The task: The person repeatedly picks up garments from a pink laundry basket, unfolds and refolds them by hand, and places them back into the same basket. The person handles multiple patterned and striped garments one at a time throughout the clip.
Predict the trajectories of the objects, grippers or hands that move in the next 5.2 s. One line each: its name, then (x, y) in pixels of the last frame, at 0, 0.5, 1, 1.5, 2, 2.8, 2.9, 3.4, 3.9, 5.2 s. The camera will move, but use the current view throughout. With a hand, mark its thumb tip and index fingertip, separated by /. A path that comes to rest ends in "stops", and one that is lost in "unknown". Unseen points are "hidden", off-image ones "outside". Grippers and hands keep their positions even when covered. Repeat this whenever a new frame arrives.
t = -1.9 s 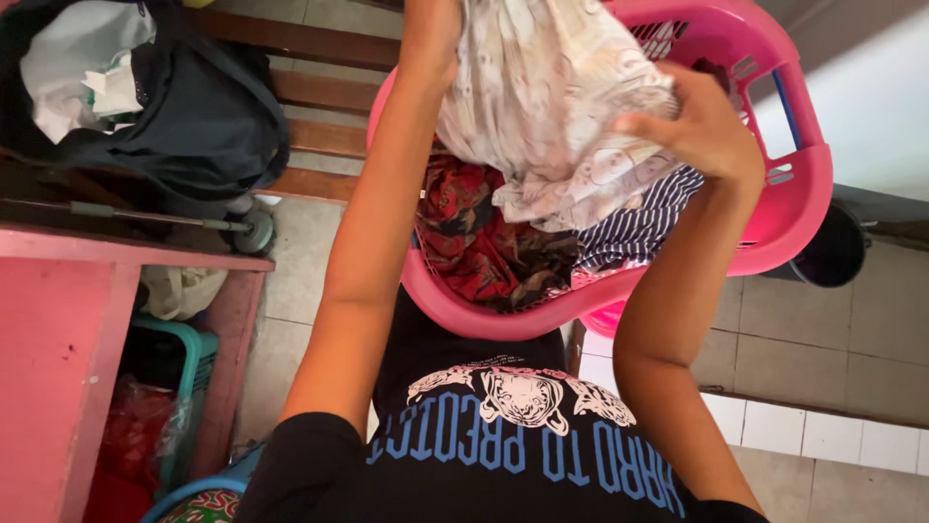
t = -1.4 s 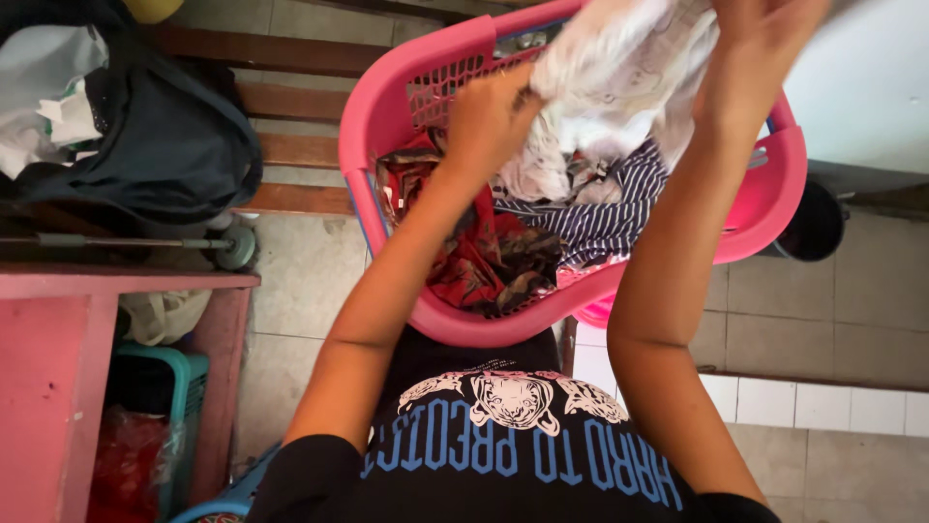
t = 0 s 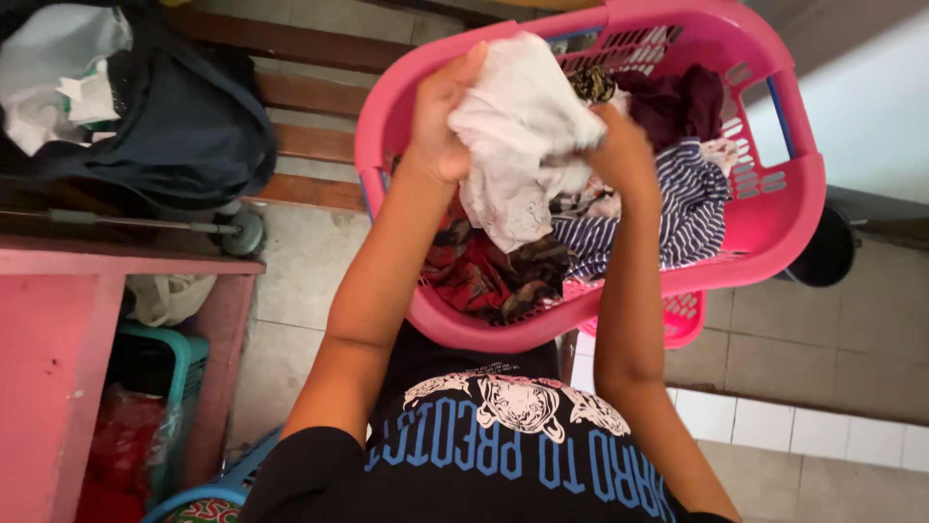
white patterned garment: (520, 134) (588, 154) (518, 133) (541, 187) (584, 189) (492, 184) (510, 154) (565, 133) (531, 129) (561, 130)
large pink laundry basket: (588, 167) (588, 167) (588, 167) (588, 167) (588, 167) (628, 183) (650, 164) (638, 135) stops
left hand: (478, 66)/(524, 61) (544, 134)/(540, 82) (467, 53)/(481, 33) (537, 160)/(535, 140) (540, 206)/(553, 164) (474, 156)/(480, 131) (497, 145)/(504, 121) (550, 129)/(568, 103) (517, 108)/(529, 96) (539, 104)/(526, 90)
right hand: (573, 149)/(594, 104) (661, 104)/(653, 54) (597, 148)/(601, 129) (577, 162)/(595, 131) (650, 172)/(642, 153) (600, 269)/(618, 282) (583, 270)/(600, 279) (602, 172)/(626, 148) (597, 139)/(605, 116) (653, 83)/(660, 79)

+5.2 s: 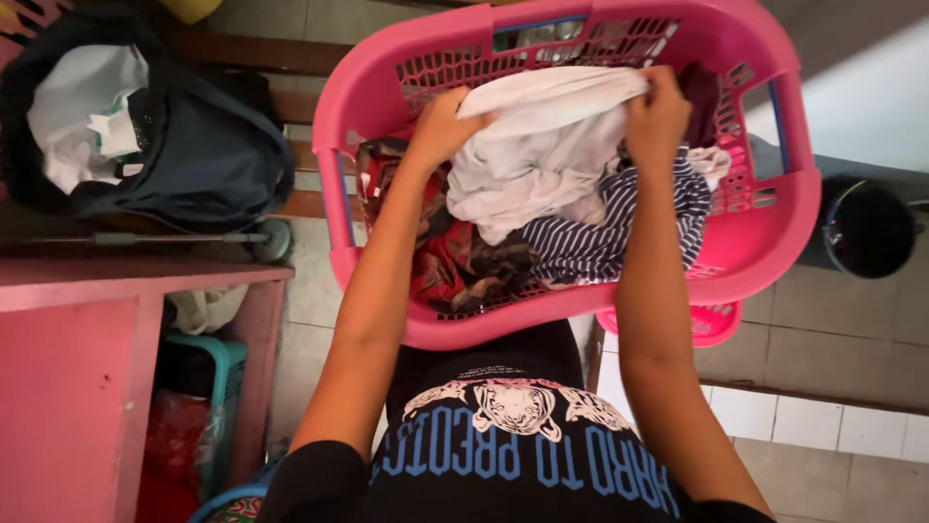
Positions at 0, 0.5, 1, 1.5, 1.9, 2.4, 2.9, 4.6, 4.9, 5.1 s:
white patterned garment: (534, 145) (532, 149) (552, 191) (537, 193) (521, 199) (500, 168) (551, 134) (637, 138) (622, 128) (540, 145)
large pink laundry basket: (566, 171) (566, 171) (564, 227) (561, 222) (531, 205) stops
left hand: (505, 123)/(493, 108) (495, 122)/(483, 93) (576, 242)/(580, 203) (507, 183)/(515, 135) (520, 168)/(532, 114) (480, 118)/(501, 75) (446, 106)/(469, 86) (539, 156)/(542, 103) (567, 182)/(574, 131) (513, 103)/(525, 87)
right hand: (630, 88)/(637, 84) (598, 223)/(611, 219) (704, 192)/(708, 192) (680, 203)/(689, 203) (591, 163)/(584, 134) (545, 134)/(556, 115) (697, 58)/(730, 29) unknown

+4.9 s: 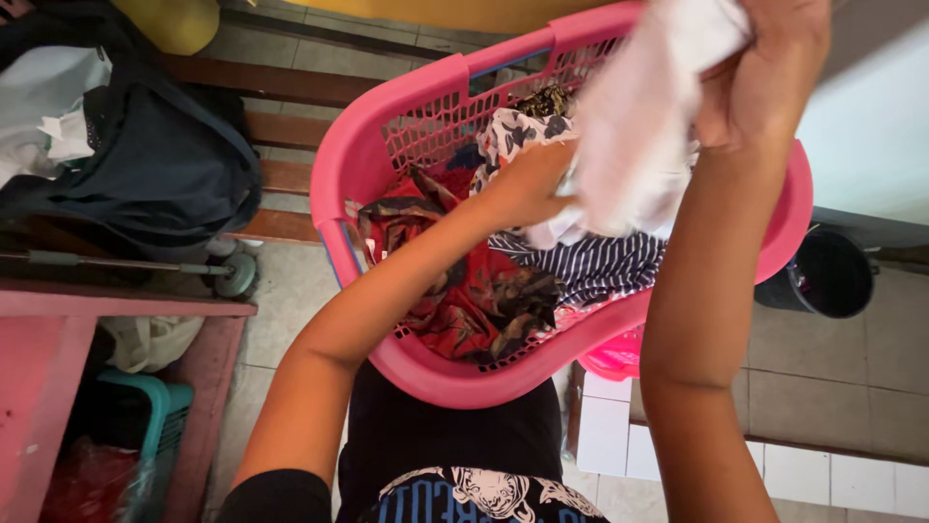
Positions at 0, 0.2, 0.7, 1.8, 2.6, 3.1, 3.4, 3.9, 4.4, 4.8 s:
white patterned garment: (639, 131) (551, 154) (566, 152) (582, 129) (551, 153) (515, 158) (548, 146) (495, 161) (495, 123) (456, 149)
left hand: (580, 186)/(587, 139) (528, 112)/(539, 99) (491, 136)/(436, 92) (536, 132)/(524, 70) (479, 141)/(479, 114) (487, 144)/(474, 82) (446, 127)/(458, 105) (514, 178)/(495, 143) (445, 61)/(433, 35) (535, 128)/(537, 90)
right hand: outside (619, 97)/(643, 57) (723, 82)/(727, 64) (669, 64)/(680, 16) (606, 106)/(605, 91) (546, 136)/(551, 134) (709, 87)/(702, 67) (663, 65)/(630, 68) (746, 55)/(711, 56) (589, 98)/(614, 43)

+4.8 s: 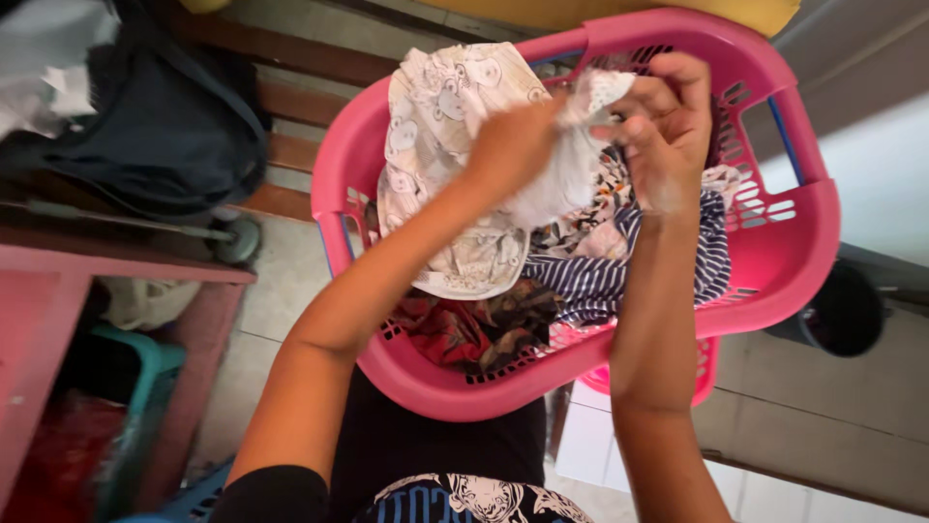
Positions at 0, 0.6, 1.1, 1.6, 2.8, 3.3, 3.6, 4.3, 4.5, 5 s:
white patterned garment: (479, 160) (529, 164) (516, 197) (500, 195) (537, 154) (509, 215) (532, 186) (536, 180) (562, 167) (520, 182)
left hand: (563, 145)/(569, 104) (498, 89)/(514, 59) (567, 94)/(563, 108) (545, 122)/(552, 50) (568, 7)/outside (541, 106)/(546, 109) (544, 157)/(555, 136) (524, 176)/(549, 118) (527, 144)/(534, 136) (594, 113)/(586, 38)
right hand: (624, 126)/(658, 69) (738, 95)/(711, 76) (630, 111)/(680, 95) (578, 135)/(576, 131) (662, 108)/(736, 47) (623, 138)/(639, 108) (640, 134)/(611, 104) (646, 122)/(630, 117) (706, 103)/(683, 77) (591, 138)/(588, 116)

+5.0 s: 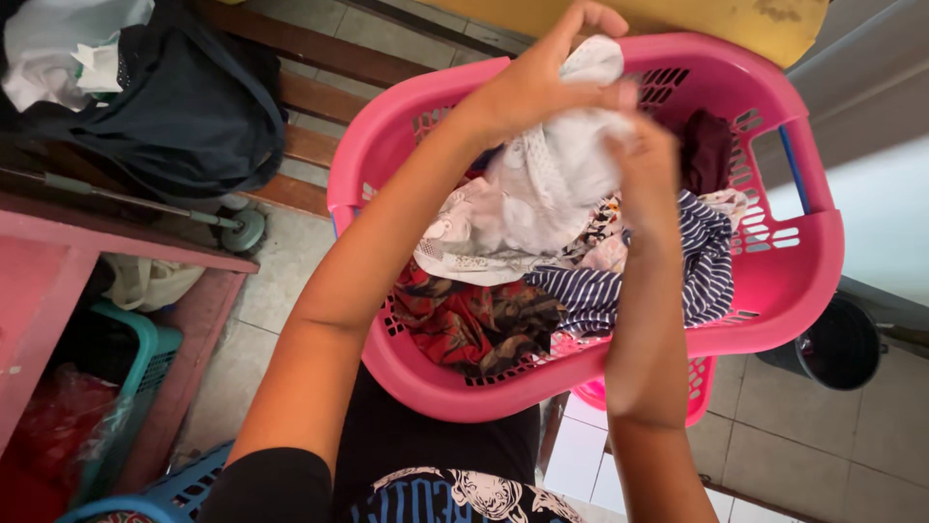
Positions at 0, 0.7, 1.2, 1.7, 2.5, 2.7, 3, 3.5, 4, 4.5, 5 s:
white patterned garment: (537, 182) (541, 146) (585, 147) (546, 166) (515, 159) (582, 137) (595, 171) (547, 166) (527, 161) (592, 182) (517, 156)
left hand: (619, 119)/(617, 45) (569, 101)/(580, 55) (511, 116)/(519, 96) (519, 163)/(526, 105) (503, 61)/(520, 63) (525, 86)/(510, 49) (539, 141)/(548, 128) (539, 161)/(534, 98) (525, 49)/(557, 48) (568, 175)/(583, 133) (581, 67)/(588, 25)
right hand: (610, 144)/(608, 123) (591, 153)/(655, 76) (688, 80)/(719, 58) (623, 145)/(611, 122) (572, 152)/(574, 140) (720, 123)/(700, 110) (729, 131)/(723, 97) (657, 141)/(646, 107) (588, 164)/(615, 124) (726, 124)/(686, 108) (583, 142)/(582, 122)

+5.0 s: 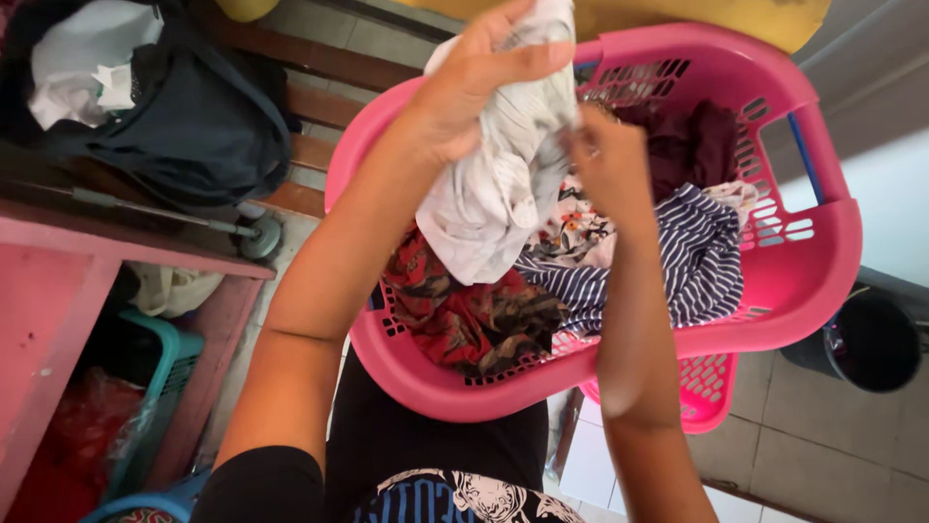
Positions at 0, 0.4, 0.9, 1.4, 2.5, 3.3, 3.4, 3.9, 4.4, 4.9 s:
white patterned garment: (501, 160) (617, 157) (512, 172) (539, 111) (603, 161) (558, 119) (599, 141) (615, 157) (567, 110) (533, 122)
left hand: (550, 68)/(558, 26) (498, 153)/(490, 102) (492, 65)/(529, 54) (479, 70)/(462, 71) (554, 188)/(559, 138) (541, 164)/(553, 87) (567, 211)/(578, 135) (519, 143)/(547, 105) (456, 62)/(463, 51) (516, 79)/(549, 12)
right hand: (571, 143)/(570, 123) (738, 115)/(720, 76) (584, 156)/(634, 91) (662, 126)/(663, 120) (686, 114)/(686, 108) (606, 141)/(600, 118) (682, 108)/(675, 105) (890, 83)/(925, 73) (779, 76)/(761, 73) (517, 149)/(523, 131)

